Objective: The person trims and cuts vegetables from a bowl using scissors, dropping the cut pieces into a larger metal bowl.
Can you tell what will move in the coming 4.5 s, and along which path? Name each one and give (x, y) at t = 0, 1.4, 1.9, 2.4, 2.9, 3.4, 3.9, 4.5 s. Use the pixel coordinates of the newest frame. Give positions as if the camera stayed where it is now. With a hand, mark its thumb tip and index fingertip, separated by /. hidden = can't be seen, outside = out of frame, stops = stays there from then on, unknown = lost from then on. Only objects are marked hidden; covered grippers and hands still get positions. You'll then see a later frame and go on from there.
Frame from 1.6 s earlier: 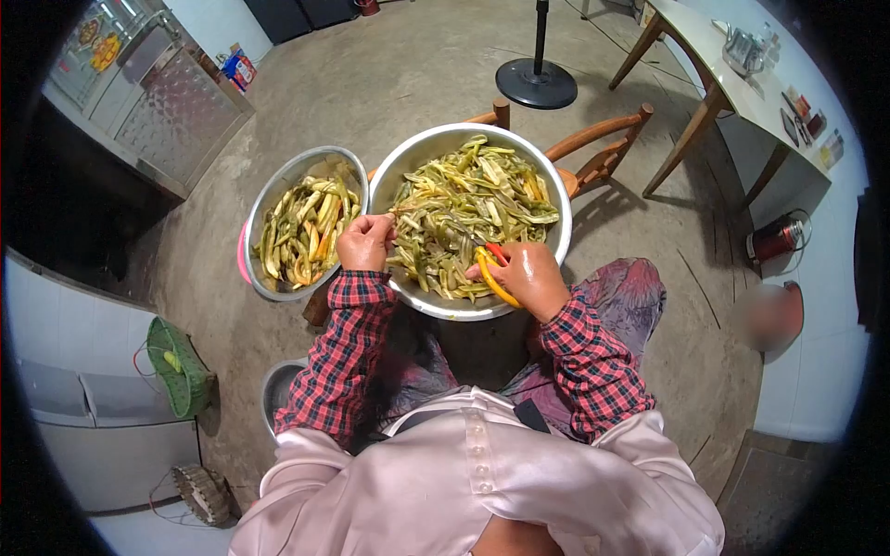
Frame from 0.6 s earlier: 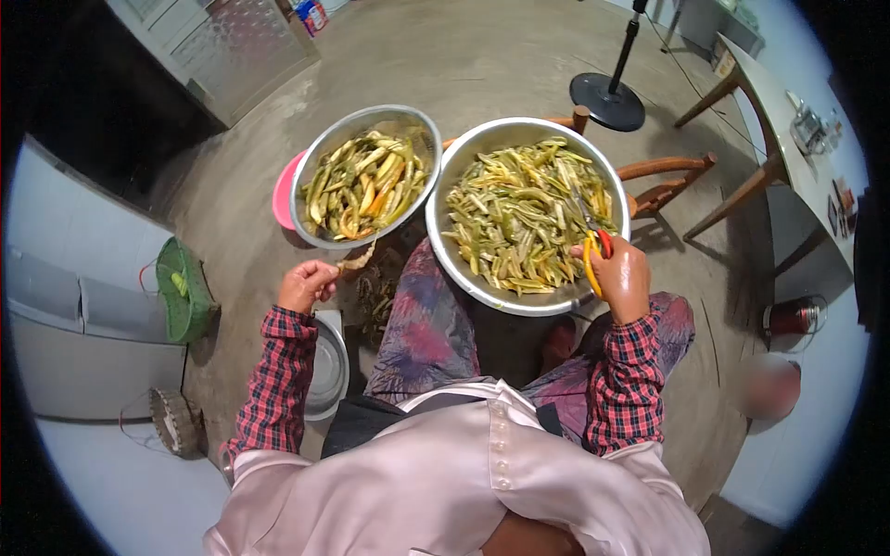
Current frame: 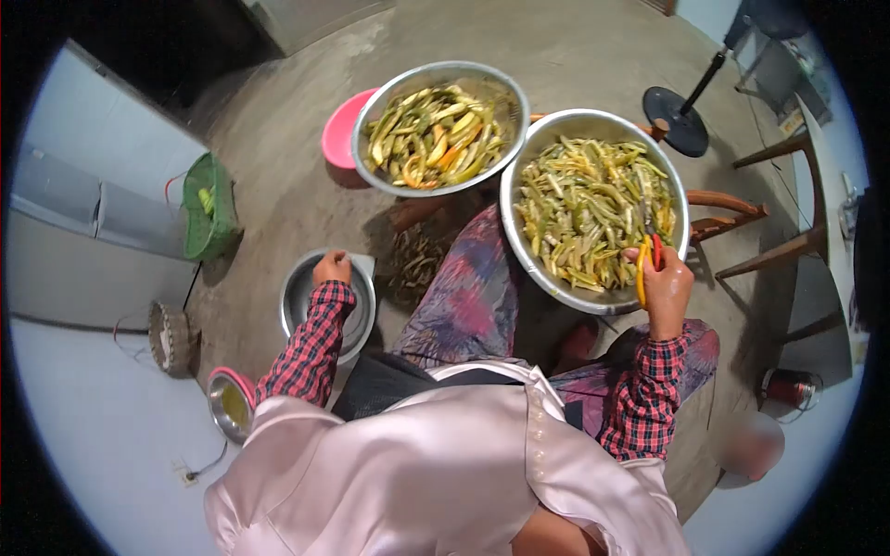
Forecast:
scissors with red and yellow handles: (649, 239) (644, 238) (638, 238) (634, 236) (629, 238) (622, 241) (623, 243) (616, 247)
left hand: (348, 261)/(341, 254) (347, 319)/(341, 315) (325, 166)/(319, 163) (432, 120)/(409, 119) (432, 114)/(420, 100) (570, 205)/(583, 179) (595, 215)/(588, 190) (588, 211)/(581, 193)
right hand: (637, 250)/(655, 256) (630, 249)/(653, 264) (622, 250)/(649, 260) (621, 252)/(648, 261) (616, 256)/(639, 264) (600, 266)/(633, 240) (596, 267)/(633, 243) (593, 271)/(619, 255)

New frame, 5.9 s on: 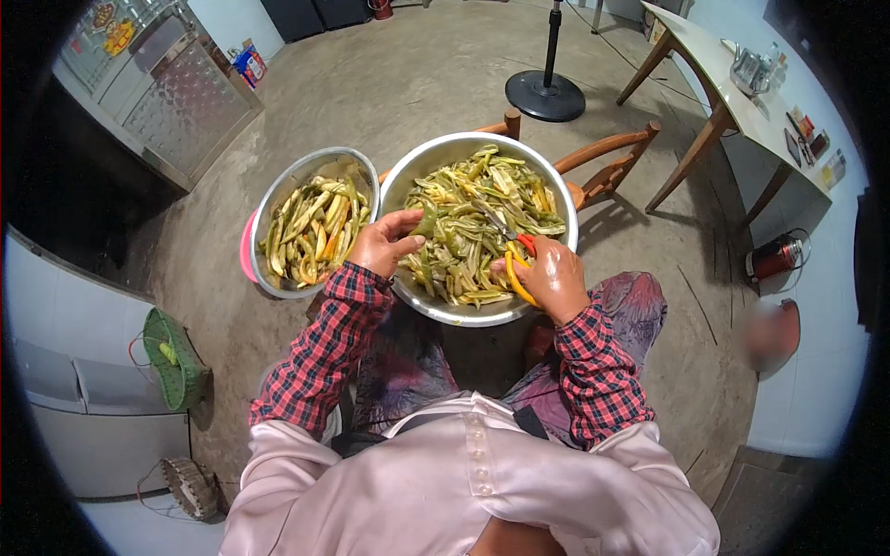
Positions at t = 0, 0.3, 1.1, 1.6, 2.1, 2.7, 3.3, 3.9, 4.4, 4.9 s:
scissors with red and yellow handles: (512, 242) (511, 246) (496, 258) (498, 251) (487, 248) (486, 249) (488, 256) (500, 255) (488, 251) (477, 253)
dark green pickled pepper: (426, 222) (432, 221) (448, 228) (444, 221) (448, 218) (450, 219) (447, 234) (427, 237) (422, 224) (436, 220)
left hand: (421, 239)/(421, 213) (424, 239)/(427, 213) (438, 240)/(446, 228) (433, 234)/(437, 221) (448, 235)/(443, 220) (454, 235)/(443, 223) (448, 247)/(440, 230) (421, 249)/(422, 232) (421, 237)/(419, 213) (437, 226)/(428, 222)
right hand: (499, 265)/(533, 247) (498, 269)/(529, 256) (485, 281)/(501, 273) (485, 270)/(501, 270) (470, 285)/(505, 241) (470, 281)/(506, 243) (478, 274)/(502, 258) (485, 269)/(511, 268) (480, 263)/(492, 287) (458, 299)/(488, 257)

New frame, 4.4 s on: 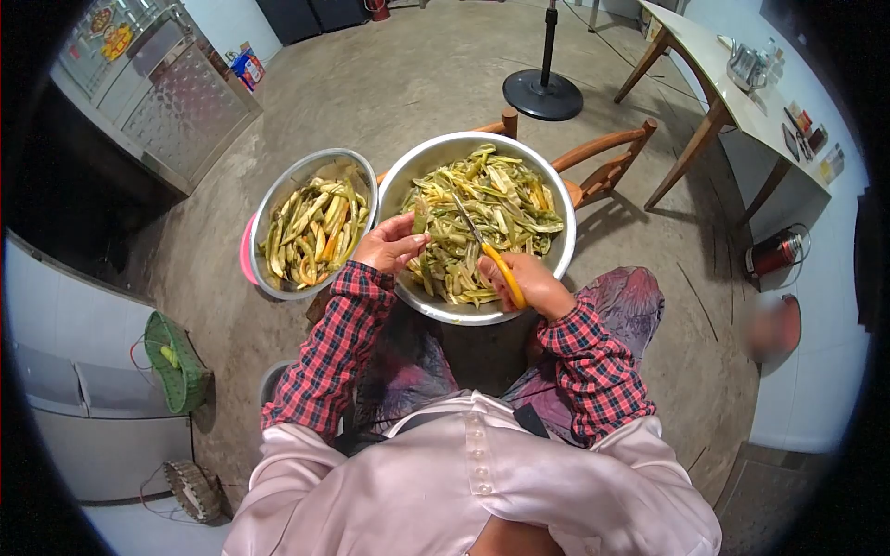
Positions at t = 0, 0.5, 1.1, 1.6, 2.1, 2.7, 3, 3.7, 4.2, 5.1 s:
dark green pickled pepper: (420, 222) (434, 218) (436, 219) (436, 220) (442, 232) (430, 234) (418, 232) (421, 228) stops
left hand: (420, 235)/(417, 212) (435, 224)/(426, 221) (441, 232)/(434, 226) (440, 231)/(435, 227) (443, 236)/(436, 231) (427, 243)/(424, 233) (411, 234)/(411, 229) (406, 224)/(415, 224) (408, 221)/(417, 223) (415, 222)/(419, 226)
right hand: (478, 259)/(490, 284) (456, 295)/(486, 254) (458, 291)/(489, 243) (461, 282)/(490, 246) (472, 268)/(492, 260) (489, 255)/(512, 255) (487, 262)/(520, 240) (469, 282)/(494, 261) stops

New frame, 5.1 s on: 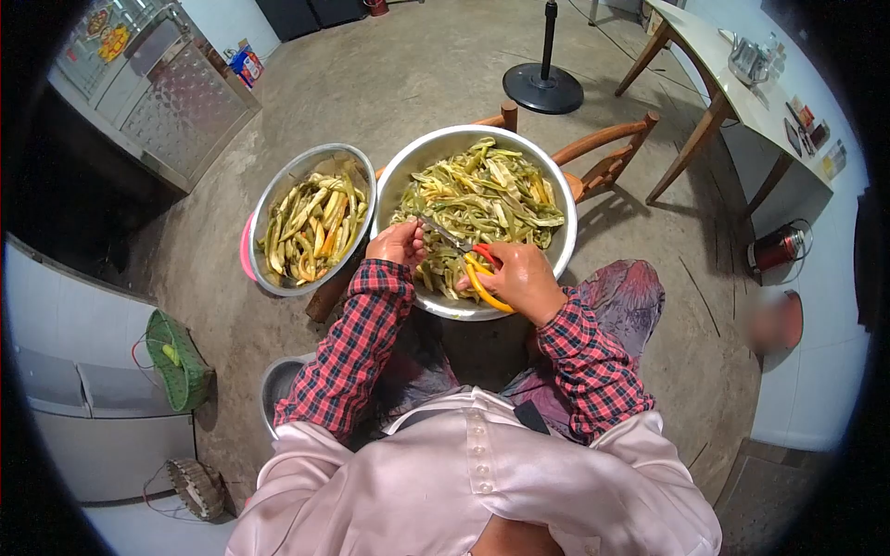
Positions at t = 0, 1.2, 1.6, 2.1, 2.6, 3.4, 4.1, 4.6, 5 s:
scissors with red and yellow handles: (470, 253) (471, 252) (471, 252) (474, 252) (479, 247) (493, 245) (509, 223) (504, 226) (490, 230)
dark green pickled pepper: (421, 222) (423, 221) (422, 215) (420, 213) (418, 212) (392, 217) (315, 289) hidden hidden
left hand: (412, 218)/(416, 222) (416, 220)/(411, 222) (420, 220)/(414, 224) (416, 217)/(412, 219) (415, 218)/(410, 220) (388, 223)/(384, 223) (313, 310)/(310, 312) (333, 336)/(326, 329) (290, 214)/(285, 211)
right hand: (464, 278)/(489, 257) (467, 277)/(495, 261) (469, 275)/(494, 261) (470, 277)/(496, 259) (470, 272)/(496, 255) (483, 261)/(514, 261) (500, 246)/(534, 236) (493, 249)/(524, 237) (481, 253)/(509, 235)

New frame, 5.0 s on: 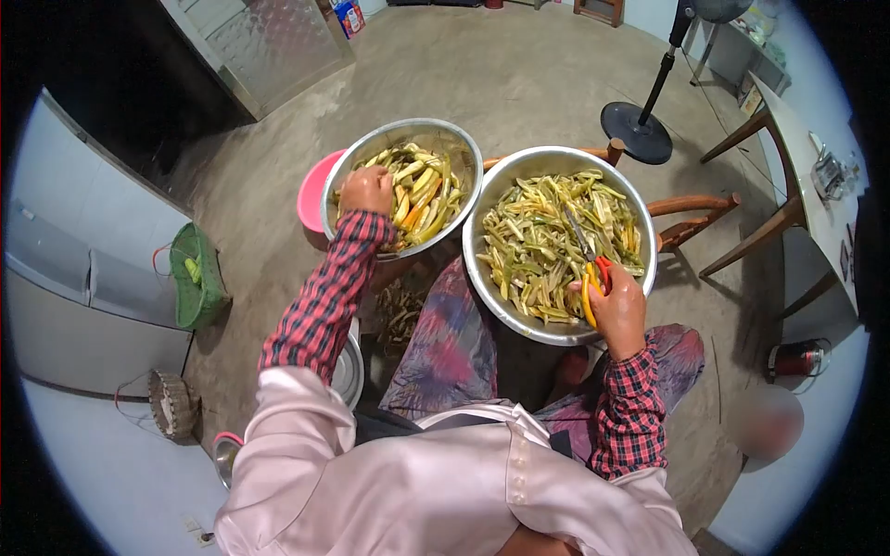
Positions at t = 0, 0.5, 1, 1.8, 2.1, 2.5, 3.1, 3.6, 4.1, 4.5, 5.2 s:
scissors with red and yellow handles: (591, 263) (590, 261) (580, 265) (569, 275) (572, 273) (571, 271) (565, 274) (564, 279) (569, 275) (581, 274) (570, 281)
long yellow-green pickled pepper: hidden hidden (398, 196) (527, 242) (535, 247) (543, 252) (543, 257) (541, 265) (545, 287) (533, 287) (530, 269)
left hand: (387, 176)/(382, 172) (415, 165)/(408, 164) (401, 210)/(395, 202) (518, 280)/(519, 242) (529, 277)/(526, 239) (545, 284)/(527, 231) (545, 285)/(528, 235) (541, 293)/(531, 243) (541, 308)/(540, 257) (525, 301)/(532, 261) (521, 279)/(528, 253)
right hand: (577, 282)/(605, 273) (577, 281)/(603, 268) (569, 287)/(593, 269) (552, 302)/(575, 283) (549, 303)/(578, 272) (548, 302)/(584, 272) (554, 298)/(579, 282) (557, 298)/(574, 287) (563, 290)/(576, 289) (567, 288)/(579, 289) (561, 298)/(569, 298)

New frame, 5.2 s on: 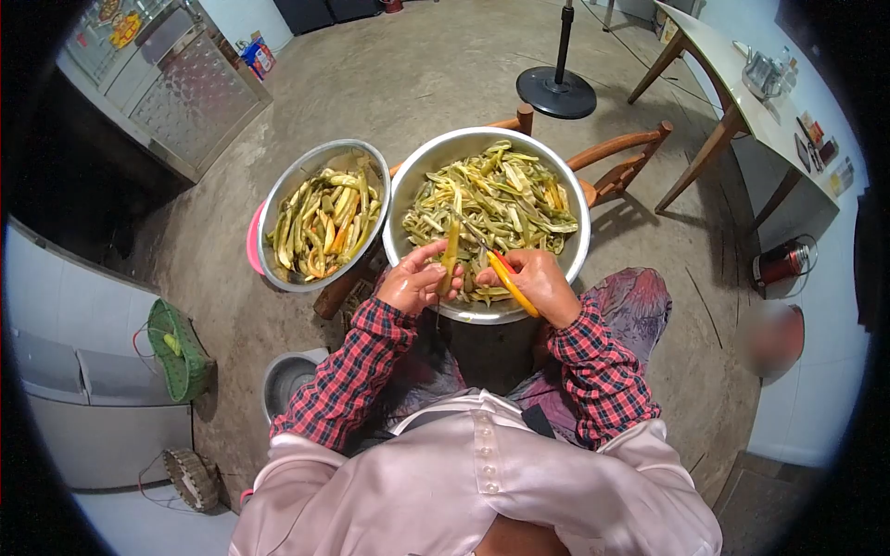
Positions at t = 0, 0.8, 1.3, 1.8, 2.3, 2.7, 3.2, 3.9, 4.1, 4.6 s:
long yellow-green pickled pepper: (451, 257) (449, 230) (452, 234) (452, 235) (461, 240) (462, 240) (447, 244) (446, 234) stops
left hand: (442, 269)/(447, 242) (453, 253)/(438, 229) (458, 250)/(444, 229) (457, 251)/(443, 231) (465, 259)/(454, 238) (459, 259)/(453, 240) (442, 246)/(437, 228) (448, 245)/(438, 226) (448, 244)/(438, 227) (450, 250)/(446, 233)
right hand: (485, 277)/(496, 275) (465, 289)/(494, 251) (468, 287)/(499, 254) (469, 287)/(499, 261) (485, 270)/(505, 266) (490, 265)/(510, 270) (474, 284)/(498, 272) (475, 281)/(505, 276) (480, 280)/(502, 280) (480, 273)/(500, 284)

